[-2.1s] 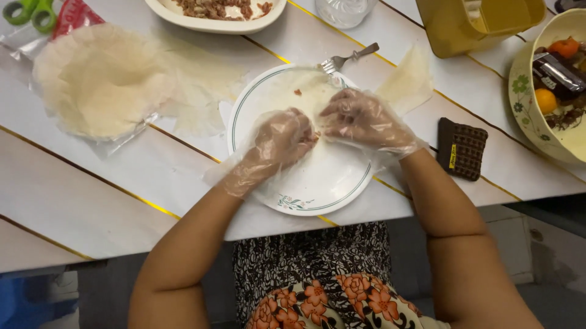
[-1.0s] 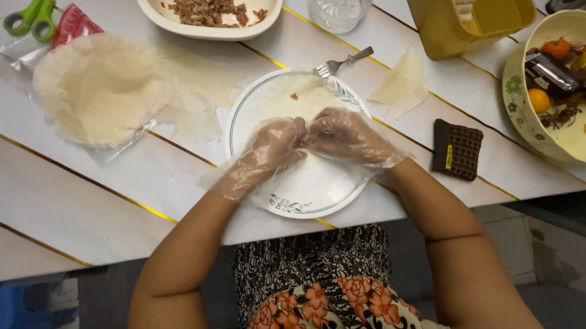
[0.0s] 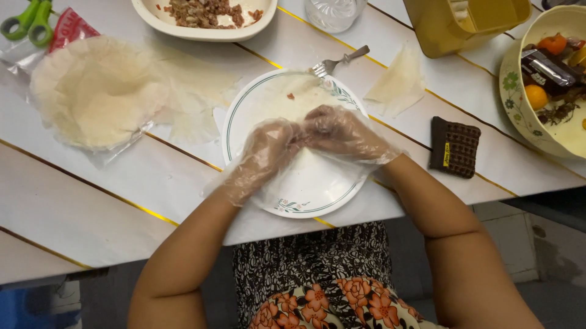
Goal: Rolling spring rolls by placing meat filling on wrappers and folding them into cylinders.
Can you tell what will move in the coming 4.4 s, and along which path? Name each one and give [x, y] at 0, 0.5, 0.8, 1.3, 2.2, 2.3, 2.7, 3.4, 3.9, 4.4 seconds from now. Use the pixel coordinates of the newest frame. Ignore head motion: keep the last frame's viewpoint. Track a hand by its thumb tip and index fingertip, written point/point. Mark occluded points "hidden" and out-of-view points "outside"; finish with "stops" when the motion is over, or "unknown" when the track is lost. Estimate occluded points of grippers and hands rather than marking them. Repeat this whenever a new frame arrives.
left hand: [303, 146]/[303, 135] [306, 148]/[302, 135] [297, 137]/[294, 132] [261, 113]/[256, 104] [304, 149]/[302, 135] [303, 150]/[302, 135] [294, 148]/[296, 138] [210, 79]/[205, 60] [187, 71]/[188, 54] [194, 79]/[189, 65]
right hand: [307, 146]/[297, 130] [320, 137]/[305, 120] [311, 140]/[306, 130] [297, 102]/[292, 89] [311, 147]/[305, 137] [310, 147]/[304, 139] [316, 140]/[309, 132] outside [238, 11]/[233, 2] outside

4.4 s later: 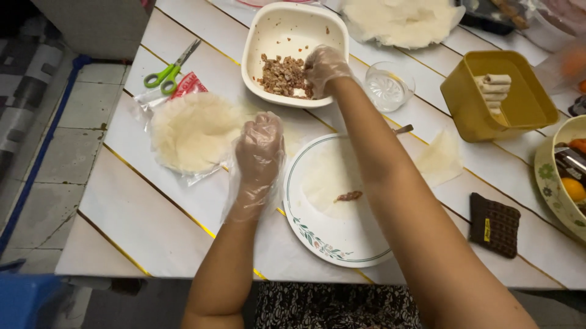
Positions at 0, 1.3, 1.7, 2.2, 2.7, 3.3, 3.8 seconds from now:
left hand: [277, 133]/[277, 122] [277, 126]/[273, 129] [276, 126]/[274, 133] [314, 170]/[308, 164] [349, 200]/[346, 189] [363, 197]/[353, 198] [347, 206]/[351, 199]
right hand: [304, 77]/[304, 74] [315, 98]/[318, 71] [302, 76]/[303, 70] [356, 151]/[348, 146] [364, 192]/[362, 184] [369, 200]/[364, 192] [368, 203]/[361, 189]

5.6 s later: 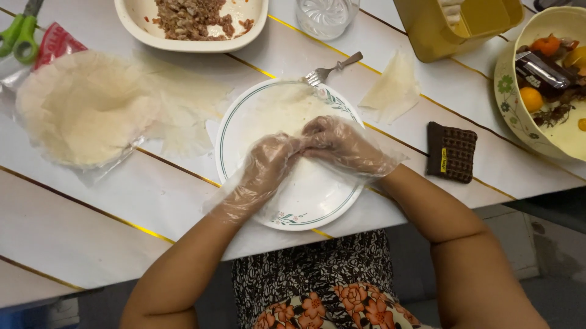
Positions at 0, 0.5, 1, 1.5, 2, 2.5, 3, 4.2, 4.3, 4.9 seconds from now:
left hand: [298, 159]/[299, 150] [297, 158]/[298, 152] [295, 159]/[299, 154] [294, 162]/[296, 156] [294, 155]/[297, 149] [299, 160]/[298, 153] [292, 156]/[285, 143] [193, 103]/[195, 106] [225, 104]/[218, 115] [251, 126]/[253, 122]
right hand: [306, 157]/[295, 143] [310, 155]/[297, 140] [311, 150]/[300, 148] [310, 155]/[299, 141] [312, 151]/[300, 140] [311, 154]/[301, 146] [322, 142]/[311, 130] [259, 168]/[259, 165] [267, 164]/[255, 155] [306, 138]/[302, 124]

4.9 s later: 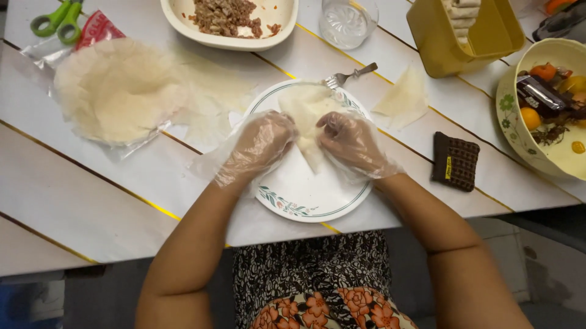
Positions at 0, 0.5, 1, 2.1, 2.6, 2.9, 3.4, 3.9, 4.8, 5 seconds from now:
left hand: [272, 122]/[275, 118] [265, 115]/[278, 115] [301, 127]/[288, 131] [289, 135]/[288, 136] [288, 137]/[287, 137] [284, 133]/[282, 133] [287, 128]/[283, 130] [289, 128]/[285, 130] [295, 133]/[293, 137] [296, 133]/[293, 138]
right hand: [321, 138]/[318, 125] [321, 140]/[310, 128] [349, 108]/[343, 103] [340, 111]/[343, 106] [320, 125]/[311, 112] [305, 134]/[296, 122] [325, 129]/[325, 111] [322, 136]/[311, 128] [319, 137]/[316, 134] [325, 134]/[323, 132]

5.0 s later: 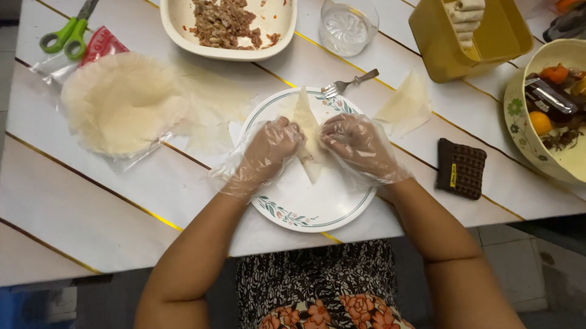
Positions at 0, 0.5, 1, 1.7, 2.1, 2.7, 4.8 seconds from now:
left hand: [296, 141]/[293, 145] [294, 144]/[293, 150] [271, 124]/[273, 125] [257, 117]/[262, 113] [262, 105]/[262, 103] [280, 136]/[278, 142] [251, 125]/[255, 123]
right hand: [323, 142]/[322, 141] [335, 131]/[324, 121] [314, 132]/[308, 112] [357, 51]/[340, 32] [364, 52]/[345, 39] [326, 121]/[304, 111] [406, 18]/[375, 13]

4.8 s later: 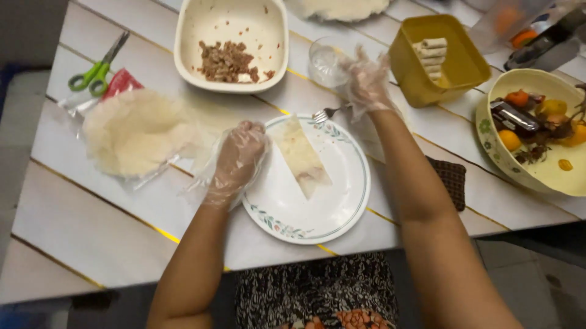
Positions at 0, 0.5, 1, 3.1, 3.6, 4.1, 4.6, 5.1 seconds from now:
left hand: [254, 143]/[258, 141] [264, 137]/[265, 145] [271, 134]/[264, 134] [268, 142]/[268, 145] [262, 145]/[264, 141] [252, 132]/[255, 128] [273, 141]/[273, 141] [279, 144]/[275, 146]
right hand: [387, 51]/[360, 48] [312, 166]/[299, 148] [330, 133]/[301, 122] [329, 134]/[333, 116] [323, 126]/[297, 122] [307, 170]/[288, 146] [307, 151]/[282, 136] [331, 154]/[315, 147]

